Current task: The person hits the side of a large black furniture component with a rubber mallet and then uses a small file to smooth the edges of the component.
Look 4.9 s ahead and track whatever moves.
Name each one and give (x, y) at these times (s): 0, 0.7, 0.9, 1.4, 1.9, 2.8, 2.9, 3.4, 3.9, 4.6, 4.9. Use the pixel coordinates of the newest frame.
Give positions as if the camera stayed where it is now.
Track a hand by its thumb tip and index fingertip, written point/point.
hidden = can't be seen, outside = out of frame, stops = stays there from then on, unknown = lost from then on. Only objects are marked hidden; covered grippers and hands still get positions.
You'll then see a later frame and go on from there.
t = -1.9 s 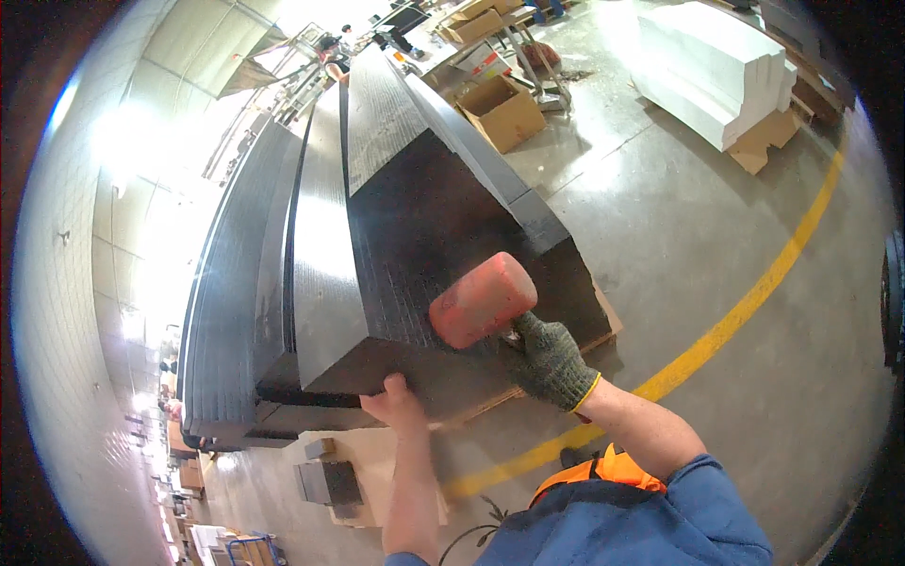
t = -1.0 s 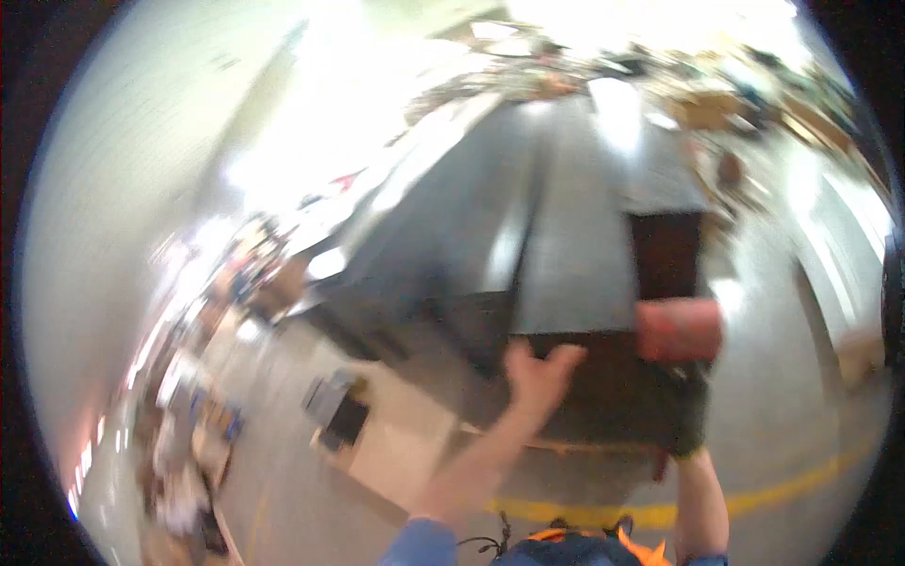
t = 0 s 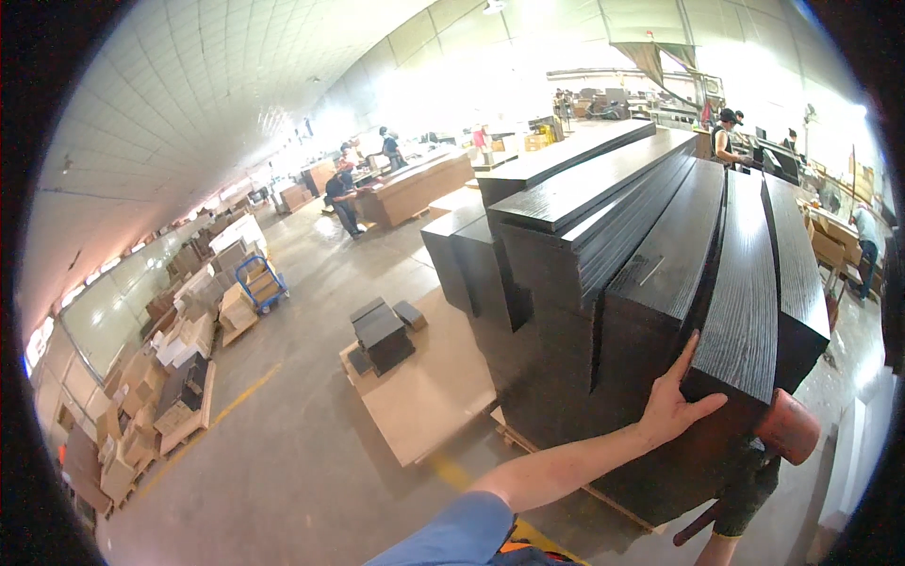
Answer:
red rubber mallet: (786, 429) (728, 461) (701, 456) (696, 441) (781, 432) (760, 428) (743, 427) (742, 433) (739, 445) (716, 460) (708, 464)
left hand: (720, 401)/(696, 333) (703, 382)/(690, 334) (694, 381)/(688, 337) (694, 372)/(676, 316) (711, 361)/(706, 342) (705, 359)/(698, 340) (703, 359)/(695, 340) (698, 355)/(690, 336) (669, 402)/(650, 352) (650, 426)/(648, 396) (656, 429)/(654, 401)
right hand: (758, 449)/(756, 440) (710, 452)/(738, 424) (703, 451)/(713, 429) (666, 457)/(720, 432) (755, 451)/(751, 446) (740, 448)/(738, 447) (730, 453)/(731, 448) (721, 463)/(727, 457) (717, 468)/(721, 464) (695, 481)/(698, 478) (694, 486)/(697, 484)

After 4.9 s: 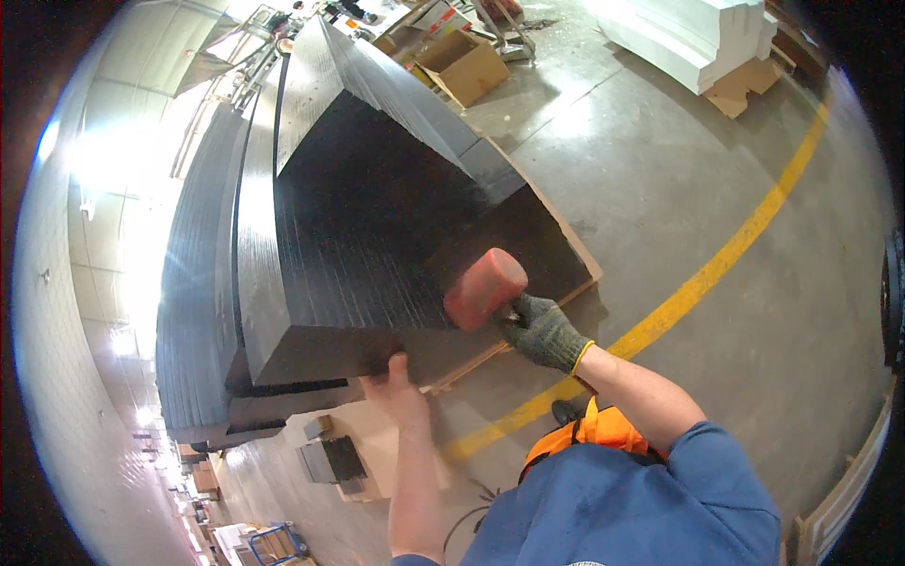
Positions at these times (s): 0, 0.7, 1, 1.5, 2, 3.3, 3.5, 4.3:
red rubber mallet: (485, 290) (488, 270) (484, 272) (487, 280) (482, 277) (497, 258) (480, 279) (468, 284)
left hand: (400, 355)/(372, 343) (404, 350)/(374, 338) (405, 349)/(375, 336) (402, 350)/(373, 337) (408, 351)/(371, 337) (361, 337)/(333, 327) (358, 338)/(340, 325) (352, 354)/(336, 334)
right hand: (501, 320)/(505, 309) (500, 318)/(501, 300) (503, 313)/(503, 297) (500, 317)/(503, 304) (494, 321)/(499, 307) (505, 299)/(508, 286) (496, 311)/(497, 296) (485, 322)/(490, 305)

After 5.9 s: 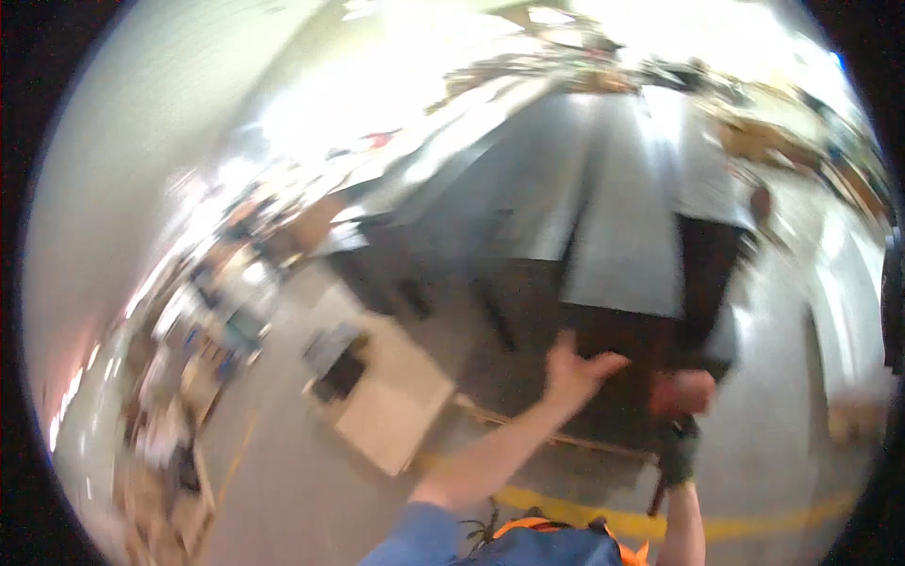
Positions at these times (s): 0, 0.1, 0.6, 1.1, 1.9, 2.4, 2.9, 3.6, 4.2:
red rubber mallet: (682, 393) (683, 384) (702, 345) (717, 331) (716, 350) (689, 404) (687, 402) (673, 377) (662, 398)
left hand: (627, 359)/(604, 338) (602, 355)/(586, 333) (603, 308)/(578, 246) (597, 287)/(593, 287) (600, 288)/(594, 292) (610, 292)/(605, 286) (609, 287)/(601, 286) (575, 276)/(574, 280) (556, 269)/(570, 252)
right hand: (666, 428)/(669, 416) (662, 416)/(667, 403) (672, 373)/(676, 366) (689, 361)/(695, 356) (683, 380)/(692, 374) (664, 425)/(668, 420) (666, 427)/(671, 420) (654, 408)/(667, 402) (651, 426)/(656, 422)

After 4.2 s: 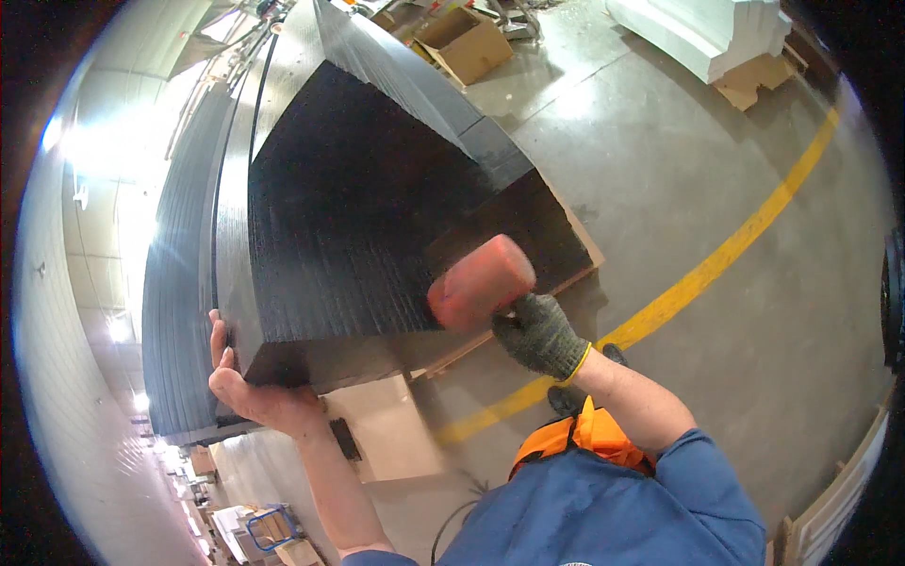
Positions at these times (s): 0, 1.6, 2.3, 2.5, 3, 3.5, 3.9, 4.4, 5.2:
red rubber mallet: (481, 283) (411, 273) (458, 280) (467, 279) (480, 228) (235, 57) (234, 74) (234, 99) (234, 99)
left hand: (215, 373)/(221, 328) (216, 378)/(235, 356) (212, 379)/(215, 327) (209, 386)/(218, 330) (245, 368)/(253, 356) (268, 345)/(268, 340) (283, 326)/(271, 330) (283, 327)/(267, 326) (284, 331)/(260, 330)
right hand: (497, 320)/(500, 310) (443, 314)/(444, 308) (481, 307)/(488, 296) (494, 312)/(497, 304) (489, 281)/(486, 241) (257, 50)/(259, 34) (184, 226)/(179, 216) (236, 301)/(219, 310) (241, 287)/(229, 297)

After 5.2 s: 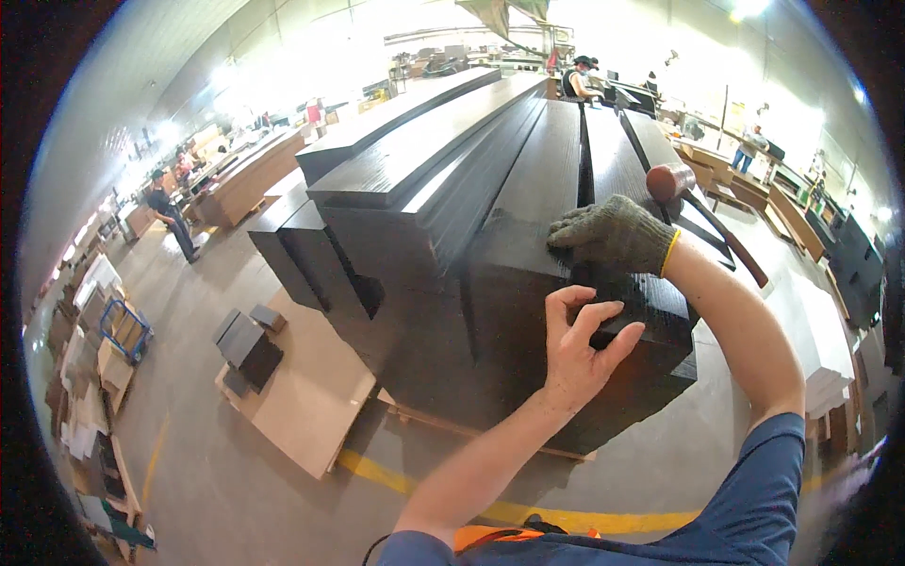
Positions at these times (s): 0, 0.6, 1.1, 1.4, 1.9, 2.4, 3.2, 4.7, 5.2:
small thin metal file: (552, 243) (611, 196) (656, 303) (670, 351) (682, 409) (687, 394) (661, 402) hidden hidden
left hand: (633, 332)/(616, 309) (533, 330)/(494, 301) (524, 331)/(488, 305) (533, 350)/(503, 321) (633, 349)/(661, 321) (604, 331)/(586, 296) (622, 321)/(621, 307) (625, 299)/(609, 318) (624, 291)/(610, 299)
right hand: (583, 256)/(562, 245) (633, 213)/(613, 199) (762, 321)/(760, 298) (737, 383)/(735, 364) (668, 435)/(681, 412) (675, 419)/(683, 398) (661, 420)/(664, 408) (669, 343)/(651, 341) (657, 368)/(648, 356)

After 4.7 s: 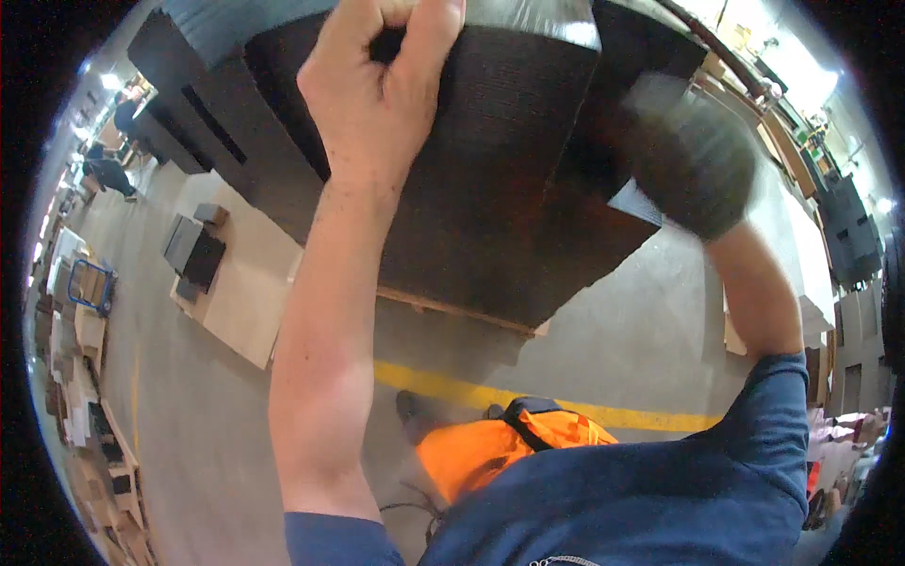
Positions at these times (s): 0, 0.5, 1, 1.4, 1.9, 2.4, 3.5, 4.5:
left hand: (441, 3)/(421, 40) outside/(428, 18) outside/(407, 12) (374, 4)/(383, 1) outside unknown
right hand: (610, 160)/(580, 152) (587, 186)/(571, 167) (617, 132)/(608, 105) (514, 252)/(534, 225) (556, 220)/(569, 214) (638, 260)/(645, 272) (766, 256)/(765, 270) (810, 281)/(809, 287)

